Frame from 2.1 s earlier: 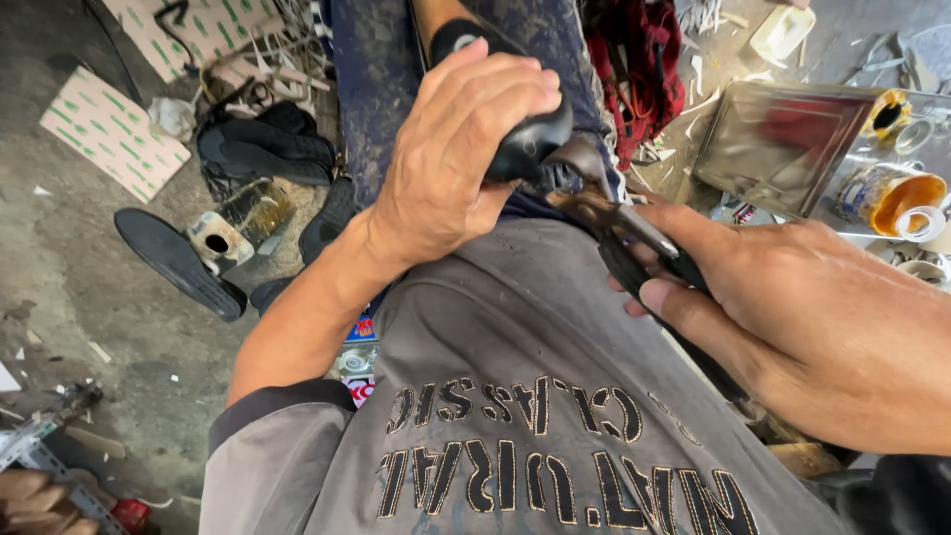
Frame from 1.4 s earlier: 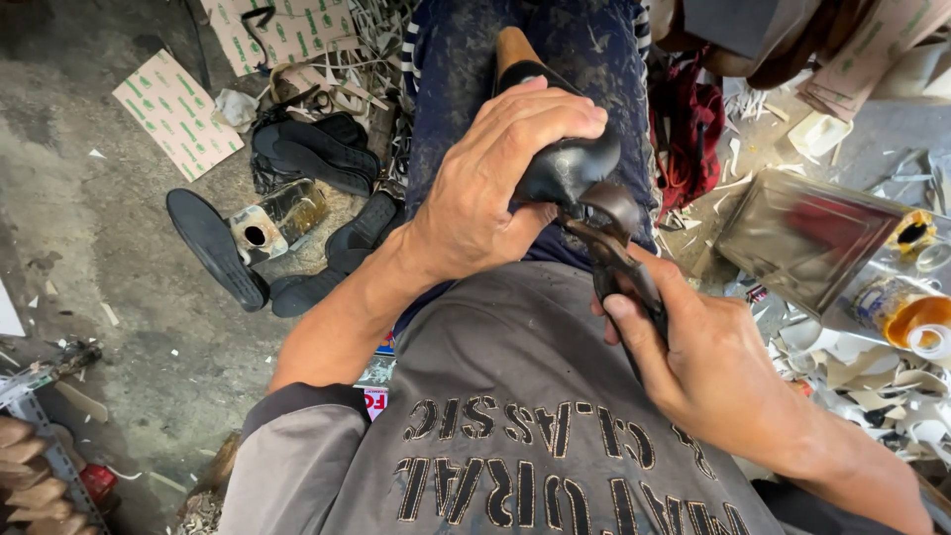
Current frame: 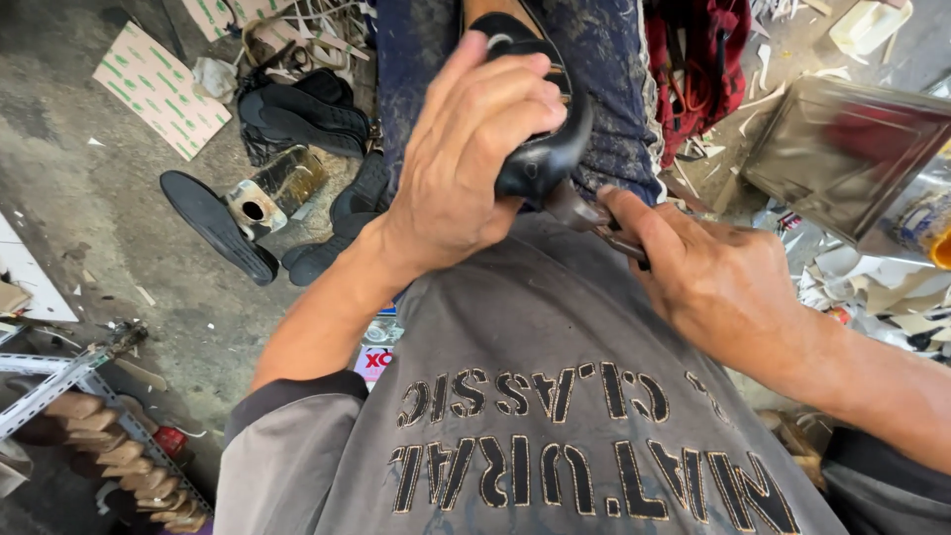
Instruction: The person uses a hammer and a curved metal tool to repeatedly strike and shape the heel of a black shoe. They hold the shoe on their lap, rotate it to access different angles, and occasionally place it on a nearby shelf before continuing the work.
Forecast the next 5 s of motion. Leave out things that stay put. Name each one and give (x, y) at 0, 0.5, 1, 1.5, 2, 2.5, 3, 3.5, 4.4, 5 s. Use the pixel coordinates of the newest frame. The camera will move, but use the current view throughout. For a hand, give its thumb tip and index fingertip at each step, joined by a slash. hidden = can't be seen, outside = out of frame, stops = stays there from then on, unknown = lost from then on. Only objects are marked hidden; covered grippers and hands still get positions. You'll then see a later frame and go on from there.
black shoe on a wooden last: (532, 104) (531, 110) (531, 111) (528, 74) (523, 69) (498, 41) (519, 68) (574, 107) (535, 52) (527, 90)
metal pincers with curved jaws: (612, 230) (631, 254) (624, 243) (631, 265) (671, 188) (597, 123) (601, 152) (653, 200) (669, 139) (632, 200)
left hand: (519, 170)/(553, 112) (542, 187)/(556, 113) (535, 176)/(540, 102) (514, 123)/(521, 43) (506, 131)/(517, 50) (476, 100)/(492, 23) (515, 128)/(524, 63) (584, 164)/(594, 96) (522, 93)/(521, 24) (520, 135)/(519, 68)
right hand: (643, 253)/(616, 192) (650, 226)/(614, 178) (627, 235)/(605, 171) (577, 251)/(558, 201) (619, 191)/(575, 124) (604, 161)/(599, 125) (610, 169)/(608, 158) (644, 208)/(658, 191) (584, 174)/(570, 149) (578, 196)/(585, 176)

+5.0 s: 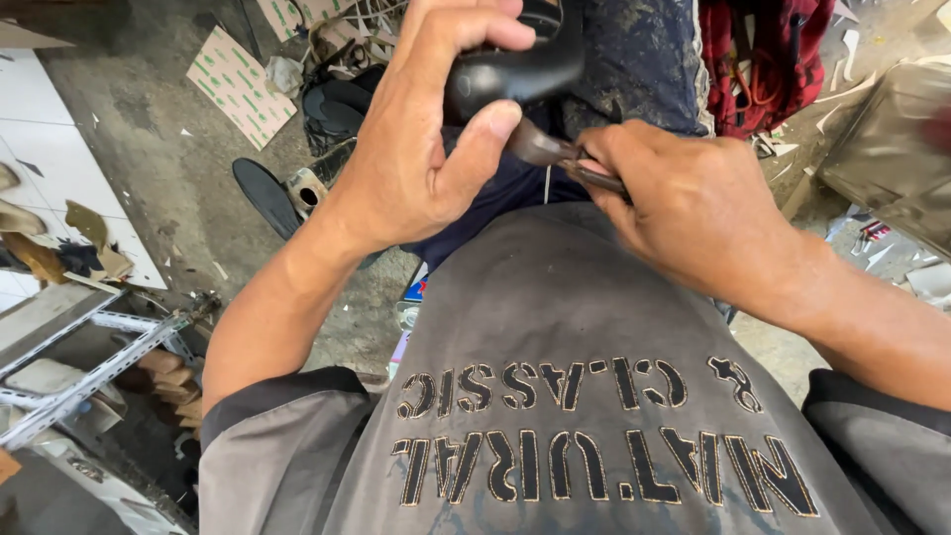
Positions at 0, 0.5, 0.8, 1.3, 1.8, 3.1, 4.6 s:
black shoe on a wooden last: (520, 62) (477, 15) (477, 12) (445, 28) (453, 4) outside (460, 75)
metal pincers with curved jaws: (576, 163) (537, 136) (529, 161) (559, 156) (648, 154) stops
rusty hammer with wooden handle: hidden hidden hidden hidden hidden outside (414, 105)
left hand: (507, 107)/(517, 41) (436, 50)/outside (436, 57)/(451, 0) (447, 76)/(449, 11) (483, 35)/outside (527, 29)/outside (457, 64)/(380, 3)
right hand: (598, 180)/(606, 159) (534, 144)/(532, 116) (540, 153)/(531, 135) (554, 167)/(533, 148) unknown

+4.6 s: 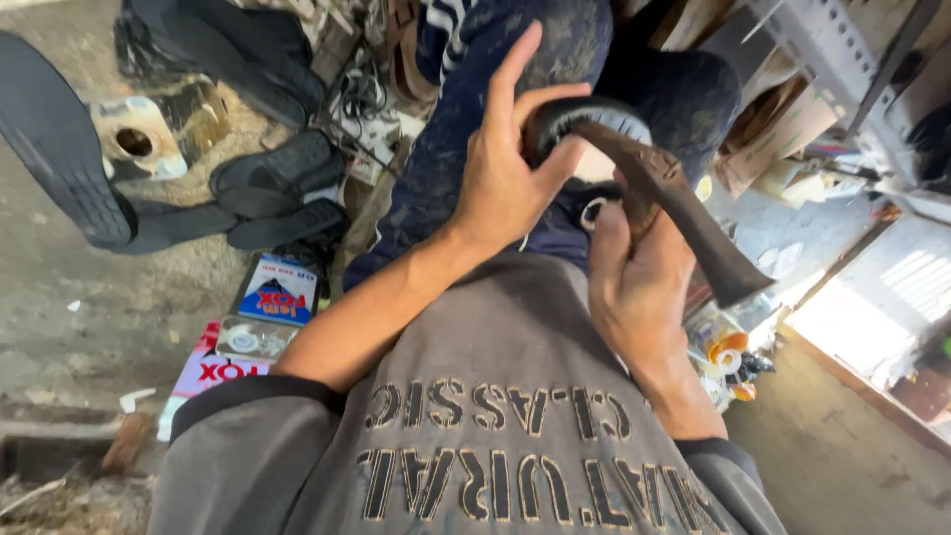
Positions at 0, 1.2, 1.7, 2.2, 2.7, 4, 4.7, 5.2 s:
black shoe on a wooden last: (588, 141) (580, 123) (581, 131) (654, 173) (670, 225) (800, 169) (769, 218) (722, 211)
metal pincers with curved jaws: (597, 215) (597, 215) (597, 215) (597, 215) (597, 215) (678, 244) (729, 290) (742, 317)
rusty hammer with wooden handle: (651, 186) (671, 162) (666, 161) (842, 47) hidden (819, 46) stops
left hand: (583, 128)/(537, 29) (590, 138)/(535, 31) (599, 138)/(535, 19) (648, 225)/(651, 62) (629, 266)/(723, 173) (823, 173)/(842, 99) (784, 267)/(814, 213) (753, 269)/(806, 229)
right hand: (626, 204)/(633, 168) (628, 209)/(634, 179) (648, 178)/(642, 167) (823, 58)/(819, 47) (795, 24)/outside (665, 274)/(650, 281) (745, 334)/(750, 275) (748, 353)/(734, 355)

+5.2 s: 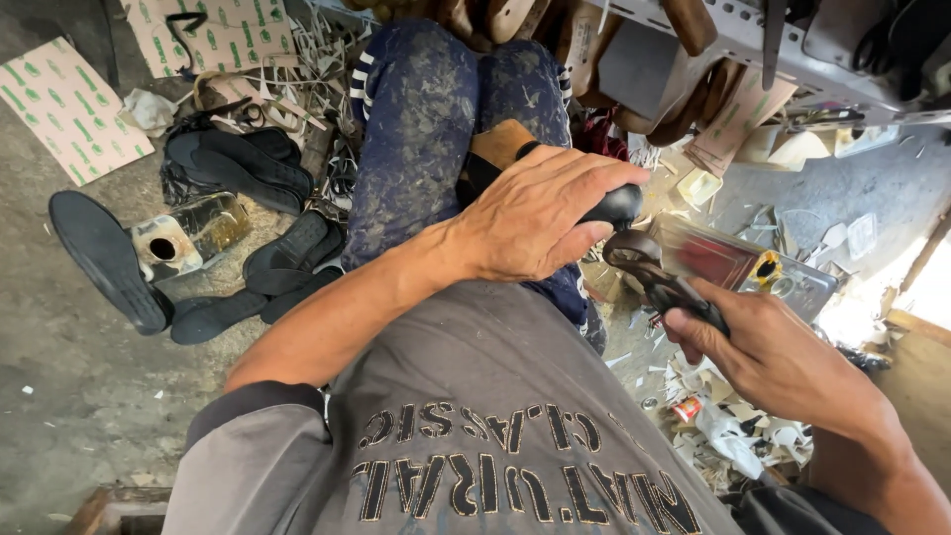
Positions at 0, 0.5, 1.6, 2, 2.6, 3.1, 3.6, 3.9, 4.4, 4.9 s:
black shoe on a wooden last: (557, 181) (562, 153) (524, 127) (521, 127) (511, 144) (528, 139) (521, 144) (558, 158) (549, 191) (520, 131)
metal pincers with curved jaws: (661, 285) (611, 266) (654, 261) (613, 255) (563, 279) (547, 276) (527, 209) (555, 229) (591, 245) (645, 289)
left hand: (610, 228)/(640, 177) (568, 168)/(600, 123) (533, 132)/(540, 66) (485, 103)/(514, 42) (484, 108)/(487, 79) (497, 94)/(495, 105) (501, 111)/(500, 115) (539, 148)/(540, 153) (540, 214)/(576, 121) (537, 163)/(549, 75)
right hand: (669, 320)/(673, 330) (613, 299)/(598, 256) (683, 284)/(623, 283) (607, 271)/(578, 257) (563, 306)/(539, 280) (543, 303)/(543, 305) (535, 237)/(535, 225) (564, 267)/(553, 220) (604, 280)/(609, 264) (675, 328)/(600, 300)

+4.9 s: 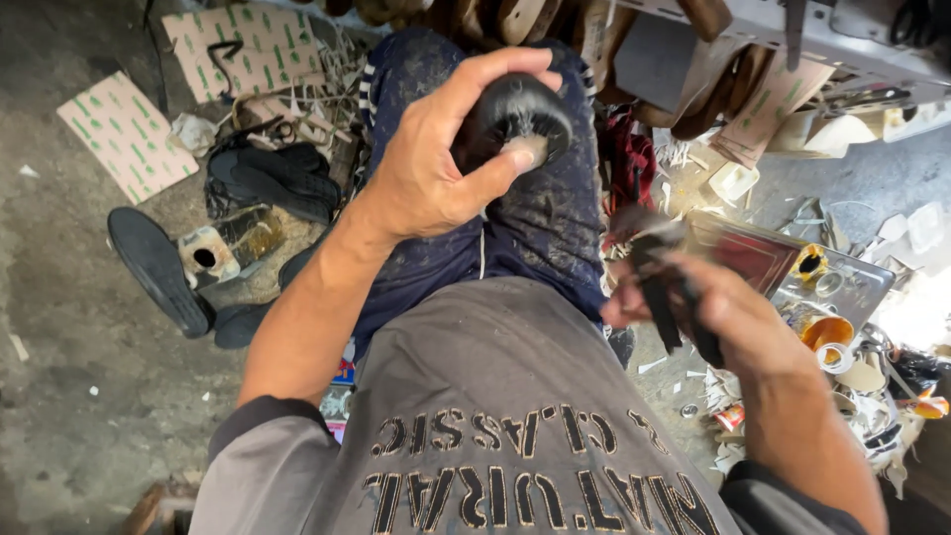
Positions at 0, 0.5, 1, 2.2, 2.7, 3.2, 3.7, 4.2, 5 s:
black shoe on a wooden last: (517, 119) (501, 105) (514, 201) (558, 117) (525, 64) (586, 162) (569, 188) (540, 175) (499, 146)
metal pincers with curved jaws: (661, 279) (597, 235) (597, 246) (667, 207) (665, 201) (644, 240) (666, 248) (663, 256) (571, 241)
left hand: (534, 150)/(543, 62) (518, 139)/(530, 50) (510, 263)/(550, 205) (573, 163)/(614, 82) (549, 78)/outside (593, 174)/(616, 130) (605, 206)/(622, 152) (578, 187)/(594, 131) (490, 78)/(498, 74)
right hand: (689, 316)/(614, 292) (585, 275)/(577, 273) (576, 254)/(580, 292) (696, 253)/(662, 209) (650, 268)/(652, 265) (643, 268)/(644, 260) (718, 274)/(702, 249) (675, 294)/(678, 252) (575, 264)/(576, 277)

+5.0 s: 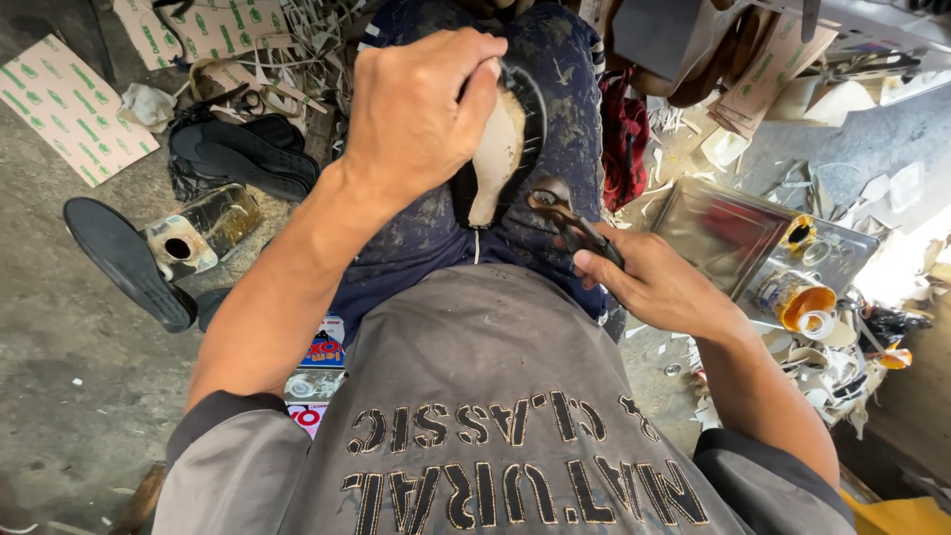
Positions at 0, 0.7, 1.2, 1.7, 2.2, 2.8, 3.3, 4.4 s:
black shoe on a wooden last: (499, 137) (505, 128) (536, 115) (565, 125) (566, 118) (576, 120) (586, 102) (579, 74)
metal pincers with curved jaws: (574, 230) (660, 155) (600, 254) (612, 239) (651, 224) (688, 241) (700, 237) (647, 194)
left hand: (489, 59)/(497, 53) (498, 83)/(492, 46) (553, 159)/(583, 69) (555, 172)/(613, 92) (573, 168)/(622, 88) (593, 174)/(649, 95) (604, 158)/(663, 72) (594, 133)/(644, 28)
right hand: (578, 256)/(578, 268) (653, 193)/(617, 189) (600, 286)/(573, 263) (609, 291)/(585, 238) (666, 276)/(616, 230) (696, 299)/(704, 277) (705, 282)/(652, 240) (636, 233)/(655, 189)

